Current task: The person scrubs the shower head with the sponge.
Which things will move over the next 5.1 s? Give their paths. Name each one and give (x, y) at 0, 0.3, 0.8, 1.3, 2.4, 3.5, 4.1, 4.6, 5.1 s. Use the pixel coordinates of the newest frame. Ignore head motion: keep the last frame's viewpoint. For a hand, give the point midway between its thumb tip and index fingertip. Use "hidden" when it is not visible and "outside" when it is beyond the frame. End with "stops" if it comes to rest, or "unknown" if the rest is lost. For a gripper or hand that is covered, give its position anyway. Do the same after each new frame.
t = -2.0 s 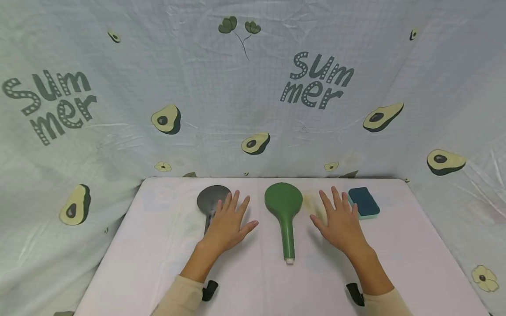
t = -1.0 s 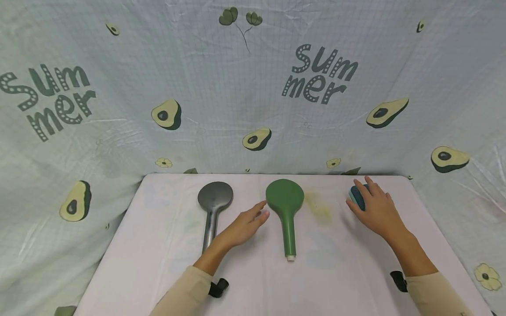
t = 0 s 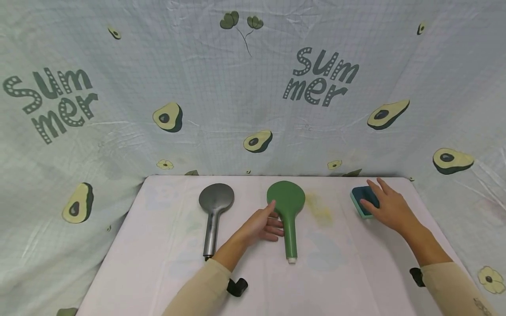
green shower head: (287, 208) (287, 208) (286, 207) (285, 206) (284, 201) (275, 180) (275, 175) (278, 160) (282, 176)
blue and teal sponge: (364, 199) (364, 199) (364, 199) (360, 198) (361, 196) (338, 172) (293, 166) (270, 182) (289, 137)
left hand: (273, 210) (278, 213) (286, 217) (288, 217) (286, 216) (275, 205) (276, 201) (275, 197) (280, 202)
right hand: (360, 191) (360, 192) (355, 194) (351, 196) (358, 197) (331, 175) (287, 175) (269, 193) (282, 147)

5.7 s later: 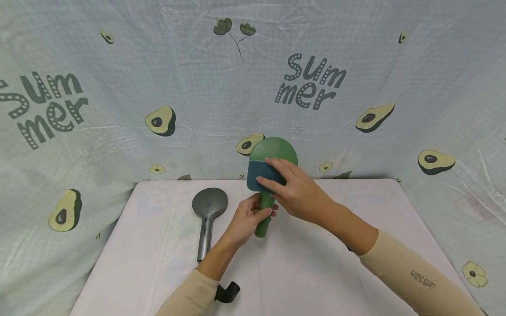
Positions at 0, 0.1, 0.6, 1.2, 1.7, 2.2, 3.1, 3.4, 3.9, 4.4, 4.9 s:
green shower head: (273, 154) (272, 161) (270, 178) (269, 176) (270, 159) (271, 176) (269, 161) (268, 177) (268, 175) (259, 157) (260, 169)
blue and teal sponge: (264, 176) (262, 185) (266, 153) (269, 147) (259, 181) (279, 137) (257, 184) (268, 150) (281, 146) (266, 180) (288, 133)
left hand: (270, 202) (269, 201) (271, 197) (270, 198) (266, 197) (269, 201) (265, 201) (268, 202) (266, 202) (259, 193) (256, 193)
right hand: (262, 187) (262, 193) (262, 163) (264, 160) (257, 192) (272, 147) (255, 196) (264, 162) (275, 160) (264, 190) (283, 140)

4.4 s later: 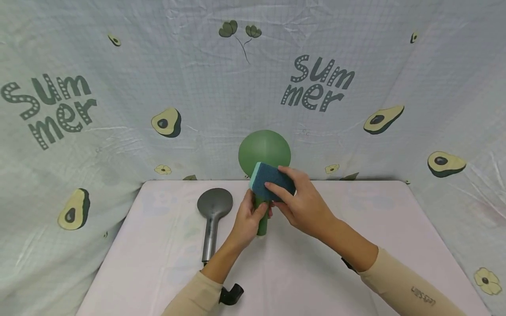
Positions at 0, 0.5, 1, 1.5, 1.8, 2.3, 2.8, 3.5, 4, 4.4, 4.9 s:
green shower head: (264, 159) (265, 171) (260, 155) (260, 175) (263, 176) (271, 164) (275, 179) (269, 167) (272, 177) (270, 161) (273, 178)
blue and teal sponge: (271, 183) (294, 135) (263, 179) (286, 142) (289, 142) (265, 187) (295, 138) (266, 189) (283, 137) (261, 181) (284, 141)
right hand: (268, 193) (289, 142) (260, 189) (279, 153) (283, 154) (264, 197) (290, 150) (265, 198) (278, 151) (259, 191) (278, 155)

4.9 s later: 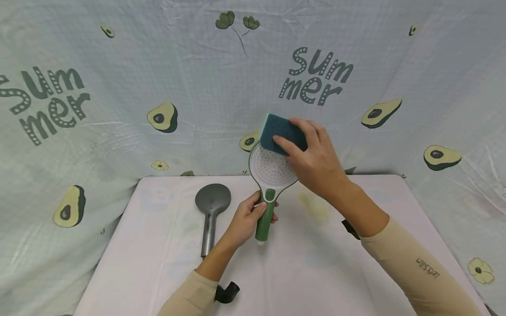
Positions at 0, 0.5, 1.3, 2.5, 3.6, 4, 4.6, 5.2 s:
green shower head: (272, 173) (268, 156) (263, 146) (264, 169) (261, 165) (253, 156) (255, 168) (256, 155)
blue and teal sponge: (283, 135) (258, 178) (274, 166) (283, 157) (290, 147) (270, 171) (288, 145) (266, 178)
left hand: (268, 199) (262, 197) (263, 186) (265, 189) (260, 186) (257, 185) (253, 192) (254, 191)
right hand: (277, 149) (257, 186) (270, 177) (277, 170) (284, 160) (265, 184) (282, 158) (263, 188)

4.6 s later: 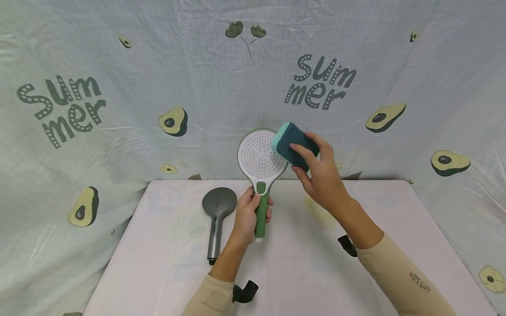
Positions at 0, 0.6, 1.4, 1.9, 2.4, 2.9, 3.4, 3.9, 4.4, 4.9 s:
green shower head: (262, 169) (263, 156) (256, 166) (267, 172) (275, 179) (272, 171) (279, 180) (282, 166) (277, 178) (276, 167)
blue and teal sponge: (294, 146) (273, 178) (294, 159) (305, 153) (297, 151) (313, 162) (306, 153) (269, 185) (310, 146) (270, 186)
right hand: (288, 159) (270, 187) (294, 163) (308, 153) (294, 160) (317, 160) (301, 162) (269, 197) (303, 150) (267, 195)

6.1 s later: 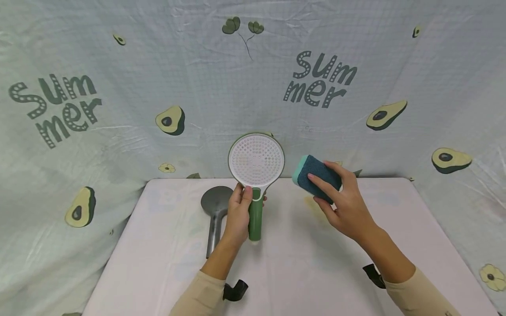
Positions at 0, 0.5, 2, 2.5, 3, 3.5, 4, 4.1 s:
green shower head: (256, 173) (256, 175) (262, 163) (257, 164) (262, 157) (262, 167) stops
blue and teal sponge: (316, 178) (312, 179) (278, 189) (282, 222) (276, 180) (279, 192) (282, 223) (281, 220)
left hand: (250, 183) (251, 179) (255, 160) (249, 161) (255, 166) stops
right hand: (309, 187) (305, 188) (274, 202) (279, 231) (274, 190) (276, 205) (280, 234) (278, 230)

